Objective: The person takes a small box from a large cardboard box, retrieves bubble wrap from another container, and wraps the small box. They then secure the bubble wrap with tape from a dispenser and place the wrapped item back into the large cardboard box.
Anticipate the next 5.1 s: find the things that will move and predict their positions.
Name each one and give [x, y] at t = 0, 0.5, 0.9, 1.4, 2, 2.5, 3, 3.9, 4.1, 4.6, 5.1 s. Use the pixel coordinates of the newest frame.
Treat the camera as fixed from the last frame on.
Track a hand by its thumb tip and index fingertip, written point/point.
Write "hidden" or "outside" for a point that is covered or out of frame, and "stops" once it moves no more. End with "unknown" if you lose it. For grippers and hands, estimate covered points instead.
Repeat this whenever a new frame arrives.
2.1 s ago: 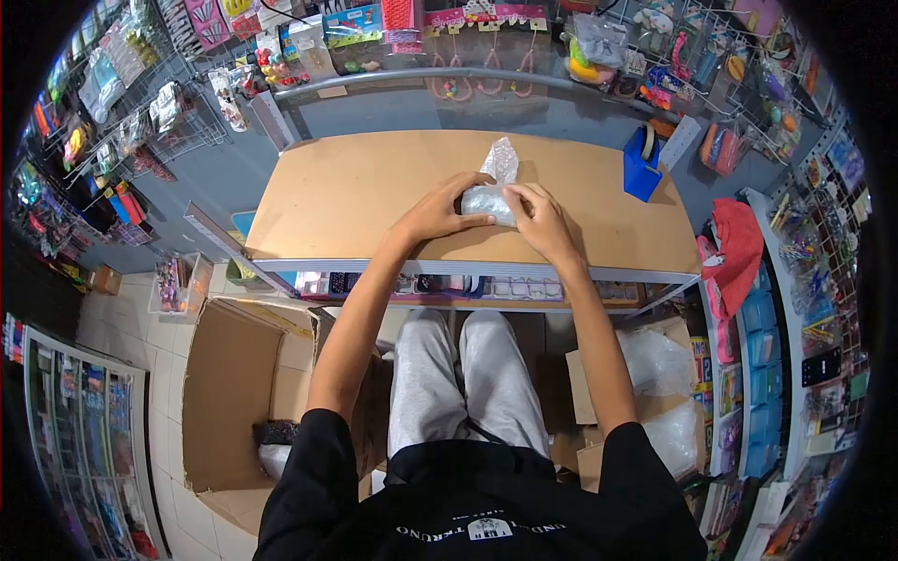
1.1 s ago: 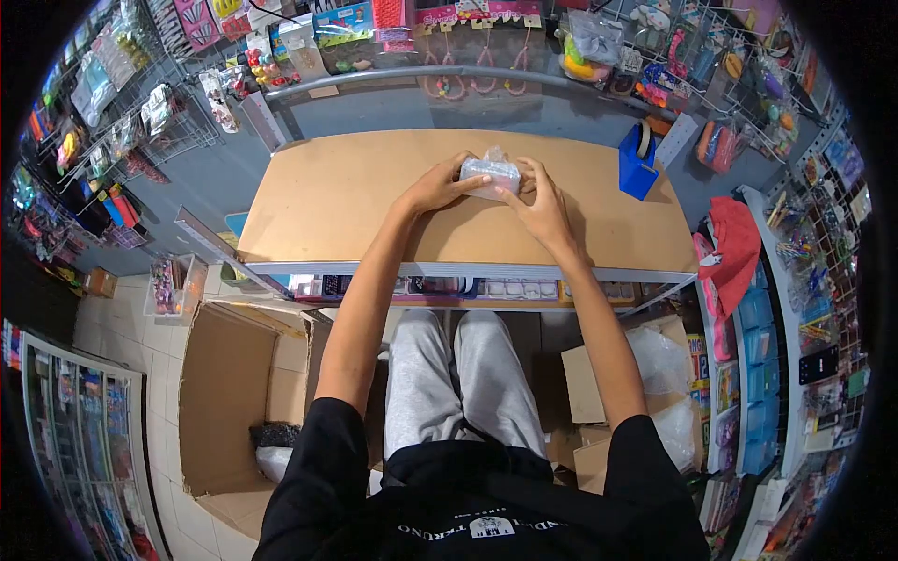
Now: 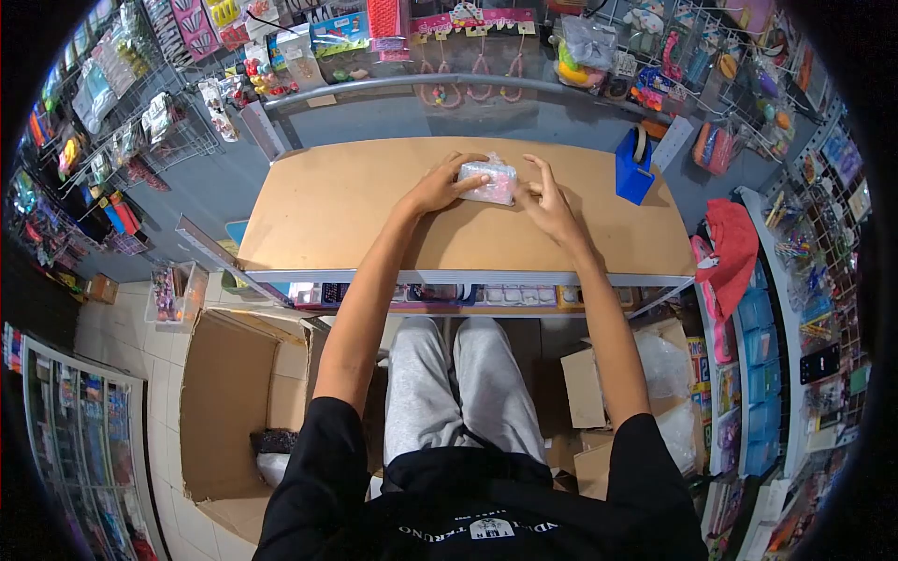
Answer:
left hand: [483, 180]/[481, 159] [489, 171]/[481, 157] [505, 208]/[487, 172] [490, 208]/[485, 181] [479, 211]/[485, 181] [485, 215]/[496, 193] [491, 203]/[492, 184] [494, 203]/[494, 192] stops
right hand: [513, 183]/[522, 162] [503, 204]/[520, 169] [498, 228]/[507, 197] [507, 199]/[513, 189] [502, 197]/[509, 192] [503, 193]/[518, 190] [508, 202]/[513, 186] [505, 193]/[514, 184] [559, 168]/[560, 170] [644, 163]/[645, 174] [644, 161]/[643, 170]

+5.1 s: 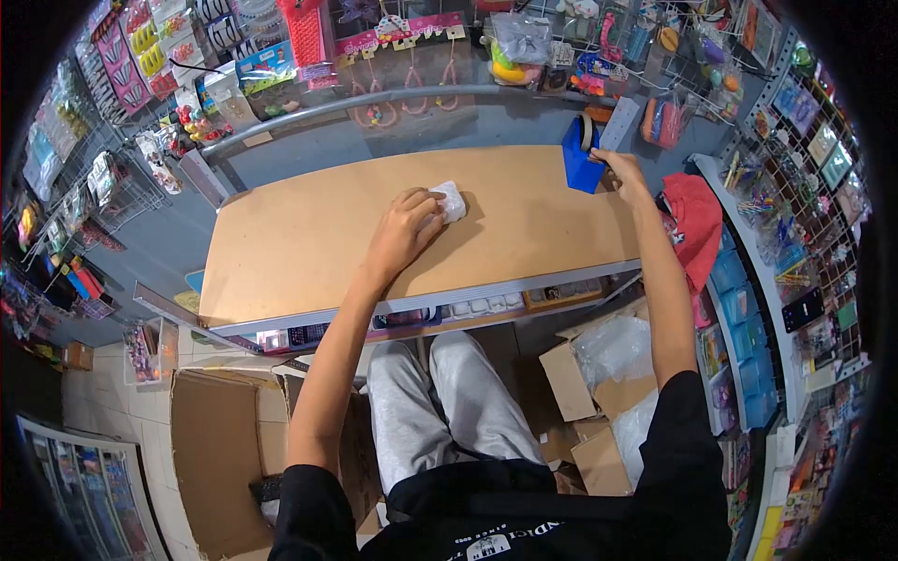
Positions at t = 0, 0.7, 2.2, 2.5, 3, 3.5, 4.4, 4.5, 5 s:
right hand: [592, 148]/[592, 158] [597, 149]/[594, 149] [598, 164]/[599, 168] [583, 173]/[584, 174] [565, 183]/[567, 175] [566, 183]/[562, 179] [457, 204]/[451, 203] stops

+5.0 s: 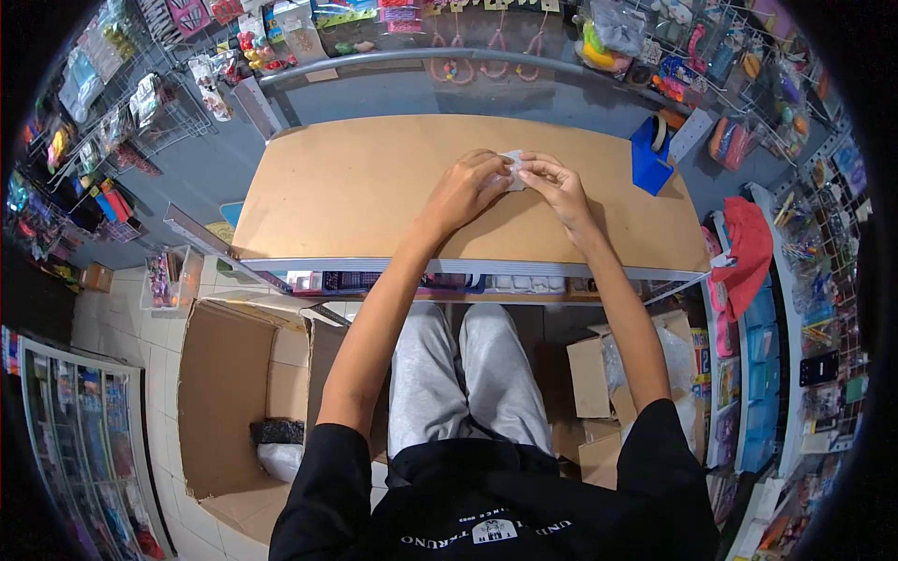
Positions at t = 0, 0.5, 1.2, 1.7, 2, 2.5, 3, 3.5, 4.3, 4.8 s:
small bubble-wrapped box: [512, 170] [511, 170] [514, 171] [514, 172] [516, 171] [458, 180] [229, 390] [286, 356] [286, 348] [286, 348]
left hand: [511, 183]/[504, 172] [512, 184]/[505, 174] [513, 185]/[504, 175] [511, 187]/[507, 173] [510, 190]/[511, 172] [457, 188]/[456, 165] [236, 381]/[236, 373] [304, 360]/[283, 351] [264, 348]/[260, 339] [245, 296]/[246, 291]
right hand: [523, 176]/[519, 173] [521, 176]/[518, 170] [518, 169]/[530, 152] [519, 160]/[525, 157] [527, 155]/[527, 156] [533, 159]/[531, 156] [522, 168]/[522, 165] [523, 170]/[523, 167] [517, 156]/[514, 159] [516, 161]/[519, 145]

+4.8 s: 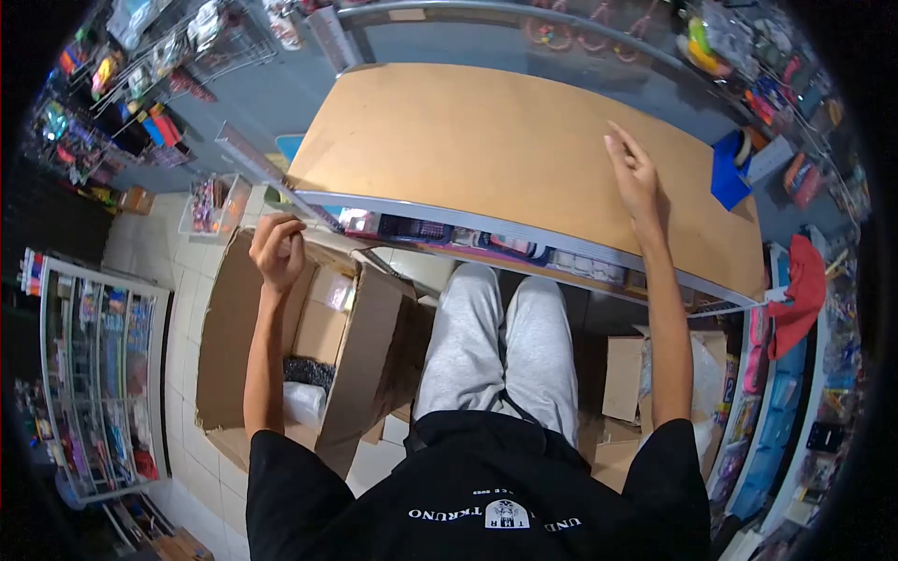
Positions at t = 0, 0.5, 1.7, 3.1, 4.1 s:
clear bubble wrap sheet: hidden hidden [692, 376] [694, 375] [771, 395]
left hand: [295, 229]/[298, 224] [560, 183]/[555, 151] [554, 185]/[550, 153] [556, 185]/[552, 156] [561, 186]/[562, 156]
right hand: [607, 140]/[611, 124] [602, 148]/[606, 132] [653, 407]/[660, 396] [715, 399]/[717, 396] [784, 415]/[780, 414]

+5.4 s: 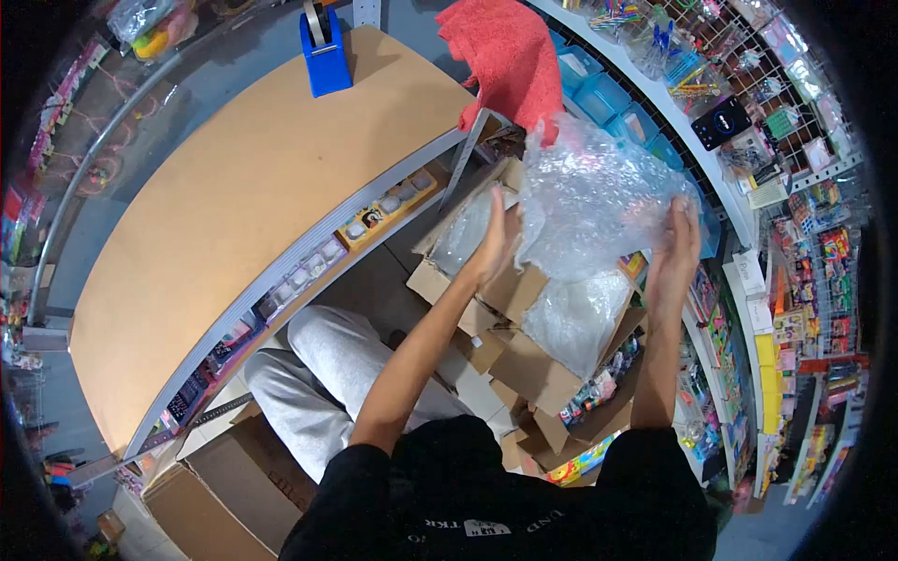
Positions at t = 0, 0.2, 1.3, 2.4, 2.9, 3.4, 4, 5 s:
clear bubble wrap sheet: [596, 196] [562, 204] [325, 258] [258, 374] [275, 409] [279, 418] [289, 411] [220, 369]
left hand: [512, 196]/[533, 192] [505, 230]/[508, 199] [269, 310]/[265, 309] [235, 363]/[241, 344] [224, 370]/[247, 361] [228, 376]/[246, 370] [227, 376]/[247, 373] [170, 401]/[183, 397]
right hand: [680, 204]/[672, 189] [642, 192]/[635, 174] [394, 190]/[395, 187] [226, 363]/[221, 341] [238, 368]/[227, 361] [245, 378]/[236, 368] [246, 379]/[239, 372] [326, 258]/[325, 247]

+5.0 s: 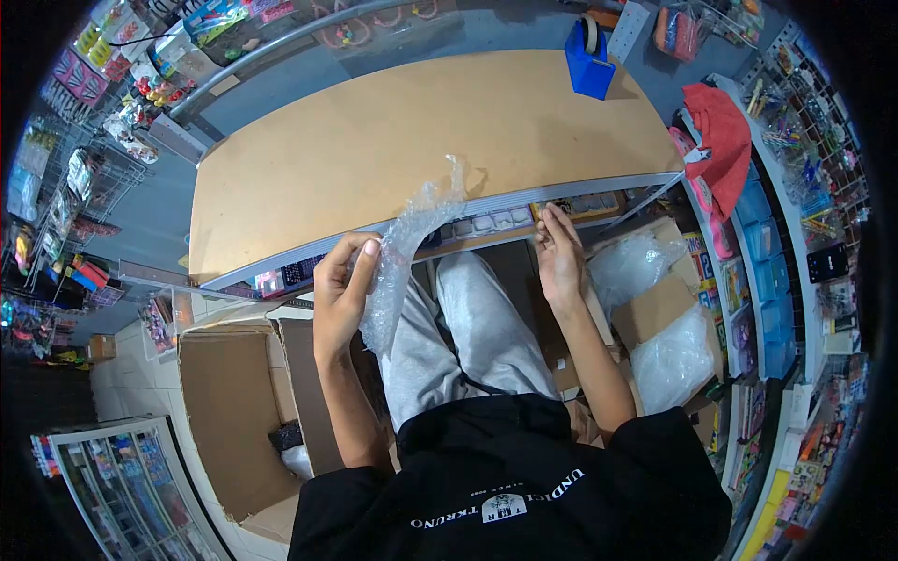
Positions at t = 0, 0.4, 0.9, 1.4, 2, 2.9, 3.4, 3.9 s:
clear bubble wrap sheet: [404, 252] [408, 253] [402, 256] [401, 265] [430, 197] [410, 151] [409, 140] [409, 140]
left hand: [373, 243]/[384, 248] [383, 250]/[390, 255] [373, 253]/[379, 255] [376, 255]/[382, 262] [341, 173]/[344, 155] [381, 164]/[375, 145] [398, 138]/[386, 107] [395, 133]/[384, 110]
right hand: [550, 214]/[548, 206] [558, 203]/[562, 206] [556, 206]/[552, 207] [560, 229]/[560, 222] [490, 147]/[481, 120] [456, 185]/[454, 142] [417, 167]/[422, 121] [445, 310]/[444, 290]

